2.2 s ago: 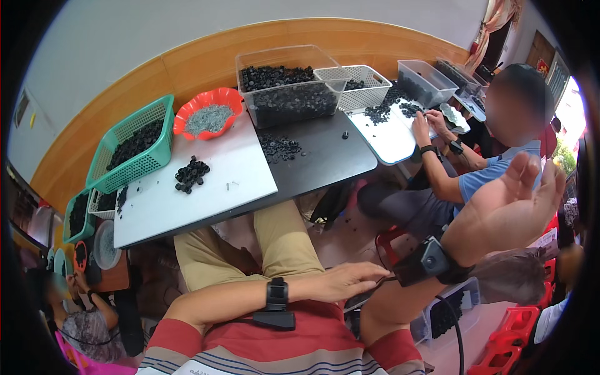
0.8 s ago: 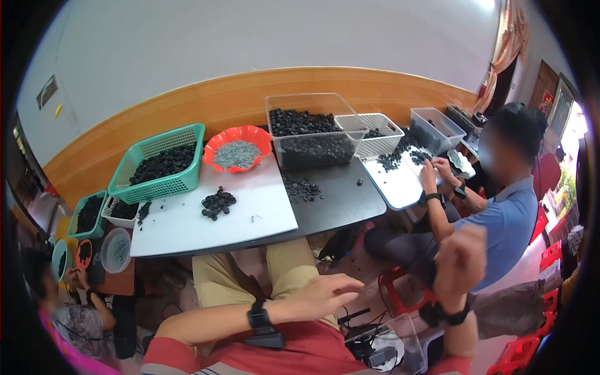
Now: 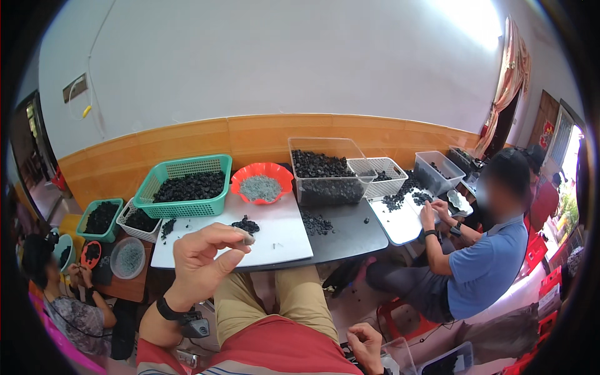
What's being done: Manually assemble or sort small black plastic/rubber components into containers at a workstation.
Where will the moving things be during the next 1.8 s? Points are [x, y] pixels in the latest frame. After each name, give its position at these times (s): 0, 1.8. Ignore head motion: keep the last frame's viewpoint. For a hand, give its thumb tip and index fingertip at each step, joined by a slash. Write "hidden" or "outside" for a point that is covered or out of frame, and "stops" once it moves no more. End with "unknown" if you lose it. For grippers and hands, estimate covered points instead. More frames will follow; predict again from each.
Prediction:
left hand: [241, 256]/[243, 237] [54, 318]/[45, 292]

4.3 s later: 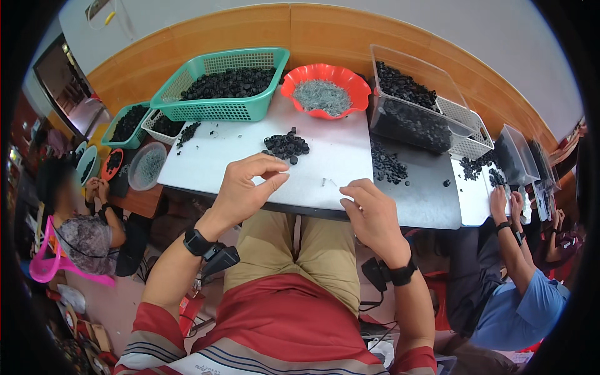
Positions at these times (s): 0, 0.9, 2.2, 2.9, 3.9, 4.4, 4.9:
small black plastic wheel: hidden hidden [265, 160] [266, 161] [261, 167] [286, 188] [306, 205]
thin metal axle pin: [333, 183] hidden hidden [338, 186] [341, 179] [322, 194] [312, 207]
left hand: [283, 177]/[286, 168] [261, 163]/[261, 154] [263, 167]/[262, 157] [260, 166]/[262, 159] [257, 170]/[259, 162] [286, 195]/[280, 179] [304, 212]/[301, 197]
right hand: [347, 202]/[345, 193] [339, 186]/[338, 184] [341, 187]/[341, 183] [340, 188]/[340, 185] [344, 183]/[341, 177] [327, 198]/[325, 190] [314, 215]/[313, 205]

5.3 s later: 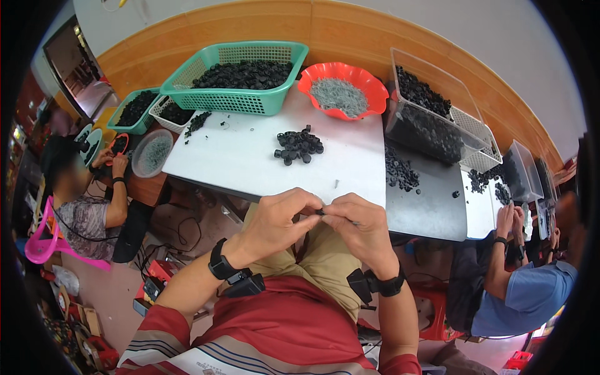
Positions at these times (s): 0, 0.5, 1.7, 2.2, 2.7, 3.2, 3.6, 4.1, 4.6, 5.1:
small black plastic wheel: [320, 212] [325, 223] [327, 226] [329, 224] [349, 222] [350, 222] [350, 223] [350, 220] [346, 217] [345, 216]
small black plastic wheel: [277, 154] [277, 154] [277, 154] [277, 154] [277, 156] [275, 156] [273, 158] [273, 155] [272, 162] [275, 166]
thin metal axle pin: [324, 214] hidden hidden hidden [342, 218] [344, 219] [344, 220] [344, 217] [341, 215] [338, 213]
left hand: [315, 218]/[317, 204] [323, 230]/[320, 212] [314, 224]/[320, 215] [318, 222]/[322, 213] [274, 161]/[276, 150] [270, 161]/[275, 151] [276, 166]/[276, 154] [273, 164]/[275, 153] [266, 166]/[271, 153] [265, 169]/[273, 157]
right hand: [327, 219]/[325, 210] [332, 231]/[328, 212] [326, 234]/[334, 225] [327, 228]/[335, 219] [343, 226]/[352, 215] [344, 227]/[351, 217] [346, 228]/[351, 218] [347, 224]/[351, 215] [344, 222]/[347, 211] [342, 221]/[345, 211]

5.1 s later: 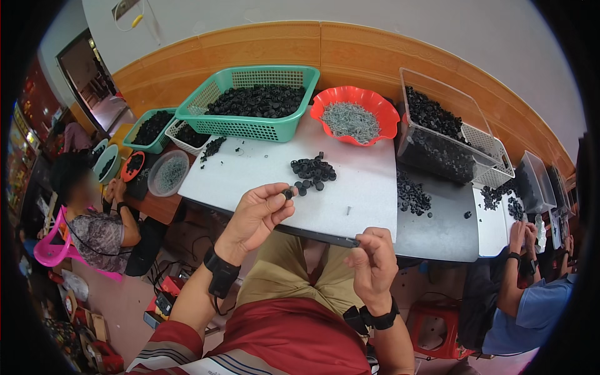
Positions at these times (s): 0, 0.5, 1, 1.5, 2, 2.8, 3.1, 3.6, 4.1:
small black plastic wheel: [356, 243] [355, 243] [333, 233] [327, 230] [329, 232] [335, 237] [338, 240] [340, 243] [342, 248]
small black plastic wheel: [288, 194] [293, 201] [307, 215] [322, 225] [328, 231] [336, 237] [339, 241] [343, 245] [346, 249]
thin metal axle pin: [350, 240] [348, 240] [328, 232] [324, 228] hidden hidden hidden hidden hidden
left hand: [279, 197]/[286, 185] [282, 201]/[290, 191] [293, 214]/[303, 203] [304, 224]/[314, 213] [311, 230]/[321, 220] [318, 236]/[328, 226] [322, 238]/[331, 229] [326, 242]/[335, 234] [329, 248]/[337, 239]
right hand: [353, 247]/[357, 238] [351, 249]/[356, 239] [329, 239]/[337, 226] [325, 235]/[332, 221] [326, 236]/[333, 224] [336, 241]/[342, 228] [339, 244]/[346, 232] [343, 248]/[348, 238] [343, 251]/[349, 243]

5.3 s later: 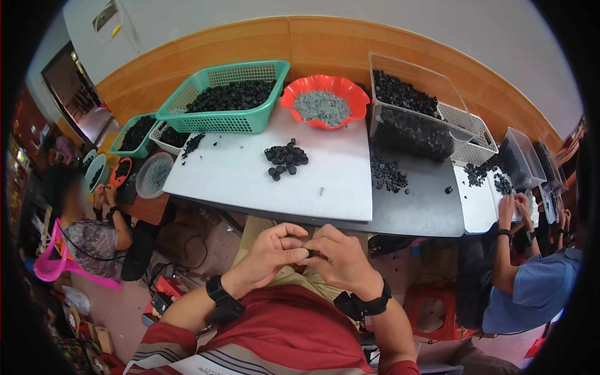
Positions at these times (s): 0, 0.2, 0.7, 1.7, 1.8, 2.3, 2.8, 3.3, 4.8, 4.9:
small black plastic wheel: [308, 252] [301, 253] [297, 256] hidden hidden hidden hidden hidden hidden hidden
left hand: [301, 249]/[302, 231] [296, 252]/[298, 238] [291, 255]/[295, 245] [226, 114]/[221, 106] [240, 144]/[237, 136] [269, 176]/[267, 170] [268, 179]/[267, 172] [271, 185]/[271, 178] [322, 198]/[326, 197] [322, 198]/[326, 197]
right hand: [304, 260]/[304, 243] [297, 264]/[298, 248] [292, 264]/[293, 252] [334, 253]/[335, 240] [346, 251]/[346, 241] [334, 204]/[335, 197] [326, 195]/[329, 190] [328, 195]/[329, 193] [331, 204]/[330, 198] [331, 204]/[330, 197]

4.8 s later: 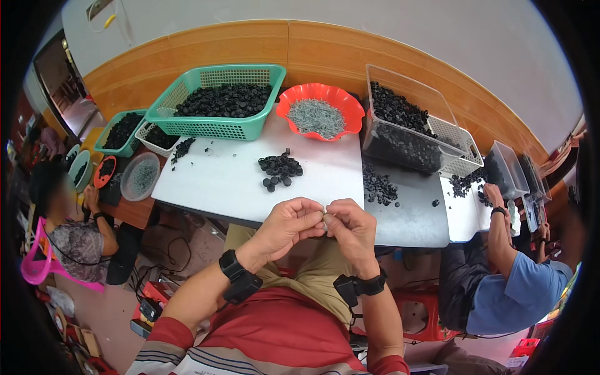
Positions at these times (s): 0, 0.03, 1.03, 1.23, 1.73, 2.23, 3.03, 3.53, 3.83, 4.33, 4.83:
thin metal axle pin: [324, 215] [324, 215] [326, 217] [327, 217] [329, 200] [325, 199] stops
thin metal axle pin: [325, 217] [325, 217] [324, 219] [325, 219] [322, 220] [328, 222] [327, 237] [323, 235] [338, 225] stops
left hand: [318, 212]/[322, 211] [318, 212]/[322, 210] [322, 223]/[315, 220] [324, 223]/[315, 220] [322, 223]/[316, 220] [324, 224]/[323, 218] [320, 233]/[326, 226] [315, 234]/[320, 229] [283, 202]/[280, 191] [279, 186]/[279, 172] [280, 186]/[280, 176]
right hand: [326, 217]/[325, 211] [326, 217]/[326, 211] [331, 218]/[326, 217] [333, 218]/[328, 217] [334, 204]/[333, 201] [333, 227]/[331, 219] [322, 241]/[324, 228] [325, 238]/[325, 232] [341, 229]/[342, 226] stops

